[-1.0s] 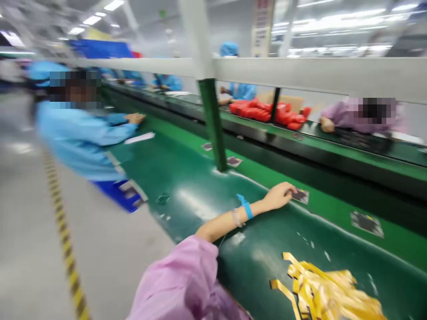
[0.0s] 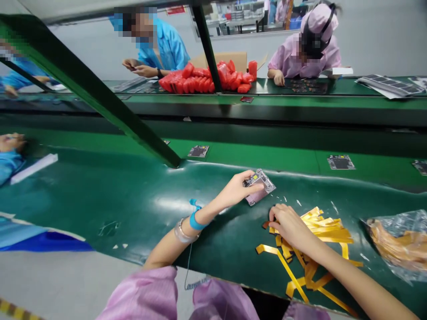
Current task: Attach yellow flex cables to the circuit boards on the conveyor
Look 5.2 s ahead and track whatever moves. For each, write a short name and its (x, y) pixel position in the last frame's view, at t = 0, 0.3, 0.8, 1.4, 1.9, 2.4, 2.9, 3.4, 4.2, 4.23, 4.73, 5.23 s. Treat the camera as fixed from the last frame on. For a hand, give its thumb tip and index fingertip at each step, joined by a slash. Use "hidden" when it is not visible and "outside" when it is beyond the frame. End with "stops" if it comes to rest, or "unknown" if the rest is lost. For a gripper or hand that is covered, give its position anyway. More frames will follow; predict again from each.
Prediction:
small circuit board: (259, 187) (257, 202) (264, 219) (259, 224) (259, 225) stops
yellow flex cable: hidden (283, 210) (283, 216) (276, 216) (275, 218) (275, 221) (275, 220) (275, 221) (274, 224) (274, 224) (273, 227) (274, 223)
left hand: (264, 186)/(260, 183) (264, 201)/(259, 199) (270, 224)/(257, 223) (273, 225)/(268, 225) (272, 228)/(267, 229) (273, 231)/(267, 232) (276, 229)/(264, 231) (271, 233)/(265, 232) (271, 236)/(266, 235) (271, 236)/(266, 236) (271, 237)/(273, 239) (273, 232)/(272, 235)
right hand: (271, 223)/(271, 224) (282, 206)/(279, 209) (283, 221)/(279, 221) (282, 224)/(282, 234) (282, 226)/(283, 240) (282, 230)/(284, 245) (282, 229)/(283, 242) (282, 231)/(282, 244) (282, 235)/(283, 247) (282, 236)/(283, 248) (278, 239)/(281, 255) (278, 235)/(279, 245)

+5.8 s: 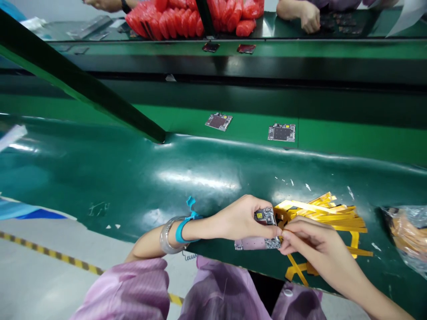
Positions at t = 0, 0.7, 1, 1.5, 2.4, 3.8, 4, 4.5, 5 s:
small circuit board: (262, 229) outside stops
small circuit board: (282, 132) (300, 135) (304, 137) (317, 164) (260, 198) (264, 222) (263, 222) (269, 222) (274, 223)
yellow flex cable: (286, 229) outside stops
yellow flex cable: hidden hidden hidden hidden (274, 220) (289, 233) (288, 233) (300, 233) (305, 234)
left hand: (281, 232)/(264, 229) (300, 139)/(301, 125) (311, 133)/(306, 126) (322, 167)/(309, 156) (284, 189)/(267, 174) (281, 226)/(277, 220) (281, 224)/(275, 218) (290, 224)/(280, 216) (290, 222)/(275, 217)
right hand: (284, 234)/(282, 244) (376, 119)/(379, 121) (325, 140)/(329, 139) (328, 157)/(326, 158) (274, 206)/(276, 211) (286, 231)/(296, 237) (285, 229)/(297, 235) (291, 226)/(299, 234) (291, 225)/(293, 224)

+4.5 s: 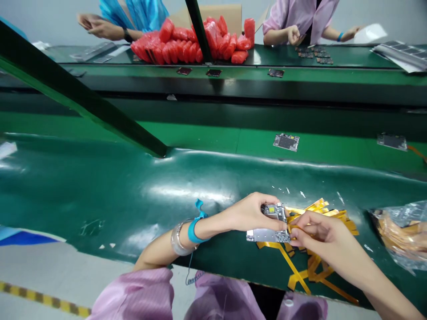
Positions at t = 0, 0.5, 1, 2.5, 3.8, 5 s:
small circuit board: (270, 223) (274, 224) (347, 185) (347, 141) stops
small circuit board: (286, 141) (286, 141) (309, 143) (259, 193) (271, 214) (262, 228)
yellow flex cable: (295, 227) (298, 228) (399, 213) (378, 158) stops
yellow flex cable: hidden hidden hidden (278, 218) (296, 209) (288, 219)
left hand: (288, 228)/(278, 222) (287, 227)/(274, 223) (312, 147)/(312, 128) (268, 195)/(263, 187) (278, 218)/(269, 216) (280, 229)/(277, 222)
right hand: (289, 231)/(296, 238) (289, 230)/(291, 229) (347, 201)/(339, 196) (275, 218)/(278, 223) (287, 211)/(286, 210) (284, 219)/(289, 230)

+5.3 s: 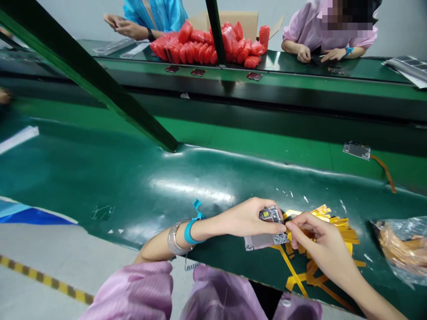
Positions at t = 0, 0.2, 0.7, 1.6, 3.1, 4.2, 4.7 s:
small circuit board: (266, 228) (265, 229) (267, 228) (265, 230) (345, 151) stops
yellow flex cable: (291, 226) (291, 226) (291, 225) (290, 224) (330, 155) stops
left hand: (287, 231)/(280, 225) (286, 231)/(283, 226) (277, 230)/(283, 222) (279, 231)/(279, 226) (261, 174)/(259, 175) unknown
right hand: (288, 225)/(292, 236) (284, 225)/(289, 236) (287, 222)/(292, 234) (283, 226)/(289, 236) (359, 187)/(357, 188) unknown

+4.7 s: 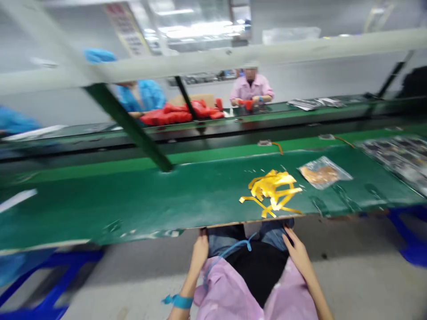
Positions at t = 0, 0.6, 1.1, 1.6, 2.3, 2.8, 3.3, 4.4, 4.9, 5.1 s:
pile of yellow flex cables: (271, 185) (271, 185) (271, 185) (271, 181) (267, 185) (266, 184) (259, 178) (262, 169) stops
yellow flex cable: hidden hidden hidden hidden hidden hidden hidden (287, 189) (294, 196) (295, 197)
left hand: (218, 235)/(214, 232) (248, 209)/(253, 202) (246, 197)/(244, 198) (264, 178)/(259, 183) (260, 196)/(256, 174) (269, 192)/(260, 174) (257, 180)/(257, 171) (285, 198)/(281, 187) (284, 196)/(285, 198) (288, 197)/(287, 198)
right hand: (285, 232)/(280, 227) (293, 212)/(289, 208) (281, 197)/(278, 191) (276, 179)/(275, 183) (286, 182)/(270, 171) (274, 183)/(265, 171) (265, 179)/(260, 168) (300, 189)/(297, 184) (324, 189)/(322, 181) unknown

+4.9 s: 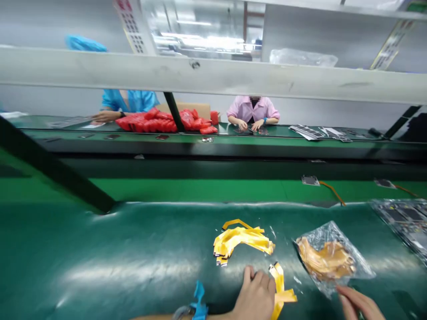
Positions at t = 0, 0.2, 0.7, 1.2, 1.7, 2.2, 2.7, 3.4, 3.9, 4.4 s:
yellow flex cable: (286, 296) (287, 297) (265, 300) (265, 302) outside (305, 293) (286, 261) (279, 245) (251, 256) (252, 269)
left hand: (269, 291)/(270, 292) (275, 295)/(274, 292) (259, 278)/(258, 281) (252, 263)/(254, 265) (279, 278)/(280, 279) (267, 277)/(272, 276) (236, 272)/(249, 267) (252, 275)/(257, 267) (238, 302)/(243, 285) outside/(244, 267)

